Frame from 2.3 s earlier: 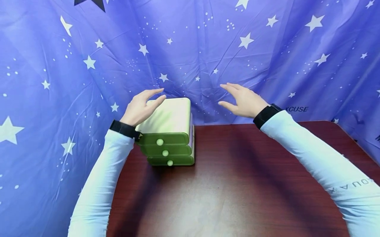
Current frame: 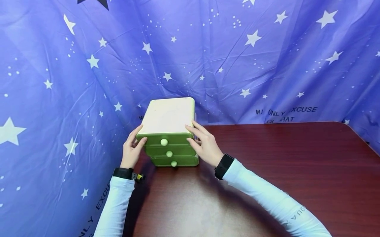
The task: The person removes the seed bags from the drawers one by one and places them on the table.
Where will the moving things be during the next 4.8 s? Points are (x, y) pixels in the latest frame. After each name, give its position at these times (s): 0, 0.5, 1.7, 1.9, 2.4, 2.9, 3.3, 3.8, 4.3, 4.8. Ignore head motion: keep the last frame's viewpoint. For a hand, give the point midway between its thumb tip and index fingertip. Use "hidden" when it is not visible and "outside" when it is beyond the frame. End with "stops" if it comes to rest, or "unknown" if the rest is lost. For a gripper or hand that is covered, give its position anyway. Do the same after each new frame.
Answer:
green and cream drawer cabinet: (170, 131) (175, 131) (209, 126) (214, 125) (227, 124) (228, 124) (227, 125) (227, 123) (228, 121) (229, 121)
green drawer with round knob: (165, 139) (170, 139) (208, 133) (214, 132) (227, 131) (229, 132) (228, 132) (228, 130) (229, 127) (230, 128)
left hand: (148, 132) (153, 131) (189, 126) (195, 126) (208, 126) (210, 127) (209, 127) (209, 126) (211, 123) (209, 117)
right hand: (191, 132) (197, 132) (236, 128) (244, 127) (259, 126) (261, 126) (261, 126) (261, 125) (261, 123) (262, 122)

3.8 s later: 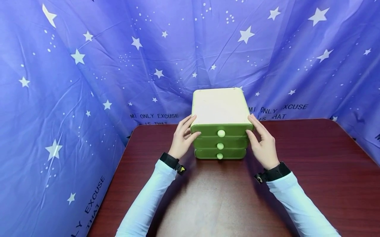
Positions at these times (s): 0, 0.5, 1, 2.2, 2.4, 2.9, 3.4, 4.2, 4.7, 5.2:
green drawer with round knob: (221, 130) (222, 127) (223, 127) (224, 127) (224, 128) (224, 132) (227, 142) (229, 154) (229, 156) (230, 162)
left hand: (202, 125) (204, 122) (202, 116) (204, 106) (204, 106) (204, 106) (204, 106) (204, 106) (204, 106) (200, 107)
right hand: (254, 124) (254, 121) (255, 121) (225, 132) (225, 132) (225, 138) (228, 150) (230, 170) (229, 172) (239, 179)

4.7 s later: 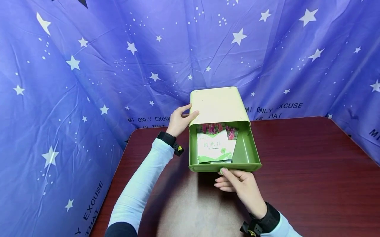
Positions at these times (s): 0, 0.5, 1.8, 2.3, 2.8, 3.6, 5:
pink-flower seed packet: (214, 144) (214, 144) (215, 145) (216, 142) (215, 144) (185, 160) (144, 166)
left hand: (200, 108) (196, 109) (212, 141) (207, 136) (201, 139) (171, 155) (138, 168)
right hand: (226, 172) (235, 179) (235, 141) (237, 140) (239, 142) (210, 157) (160, 170)

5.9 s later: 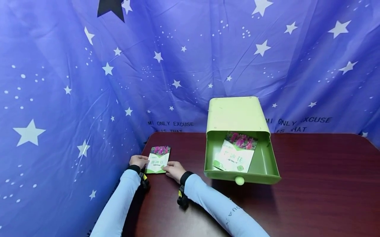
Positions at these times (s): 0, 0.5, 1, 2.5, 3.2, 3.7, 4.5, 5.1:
left hand: (153, 161) (152, 159) (152, 158) (185, 145) (217, 151) (229, 147) (231, 144) (231, 144)
right hand: (169, 167) (167, 167) (167, 166) (186, 191) (232, 165) (258, 156) (256, 154) (252, 152)

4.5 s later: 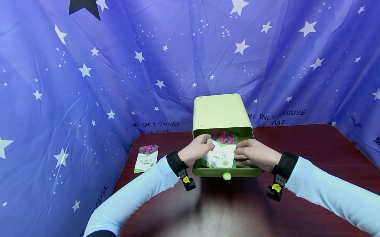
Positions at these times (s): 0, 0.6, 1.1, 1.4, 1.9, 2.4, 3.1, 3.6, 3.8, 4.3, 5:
pink-flower seed packet: (221, 149) (220, 149) (220, 147) (222, 150) (217, 153) (197, 155) (156, 160) (154, 163) (158, 162) (165, 159) (168, 154)
left hand: (217, 140) (217, 141) (213, 141) (210, 147) (202, 150) (181, 159) (142, 167) (145, 168) (149, 167) (160, 164) (164, 161)
right hand: (241, 149) (237, 147) (240, 142) (241, 145) (241, 150) (218, 154) (172, 183) (169, 174) (171, 172) (178, 166) (181, 160)

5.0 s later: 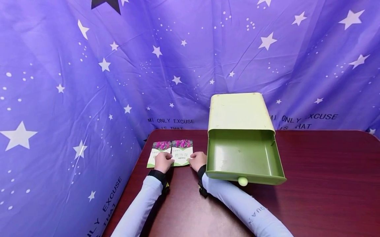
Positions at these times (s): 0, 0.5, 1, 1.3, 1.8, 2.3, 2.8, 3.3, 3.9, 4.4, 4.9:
green drawer with round knob: (245, 162) (245, 162) (245, 162) (245, 162) (245, 162) (245, 162) (245, 162) (246, 168) (246, 164) (243, 150) (242, 139)
pink-flower seed packet: (182, 153) (181, 155) (180, 154) (180, 154) (173, 146) stops
left hand: (177, 159) (174, 159) (174, 160) (174, 158) (180, 155) (195, 151) (210, 126) (219, 123) stops
right hand: (194, 159) (192, 162) (190, 162) (190, 163) (191, 173) (206, 196) (229, 196) (247, 186) (246, 178) (243, 158) (242, 146)

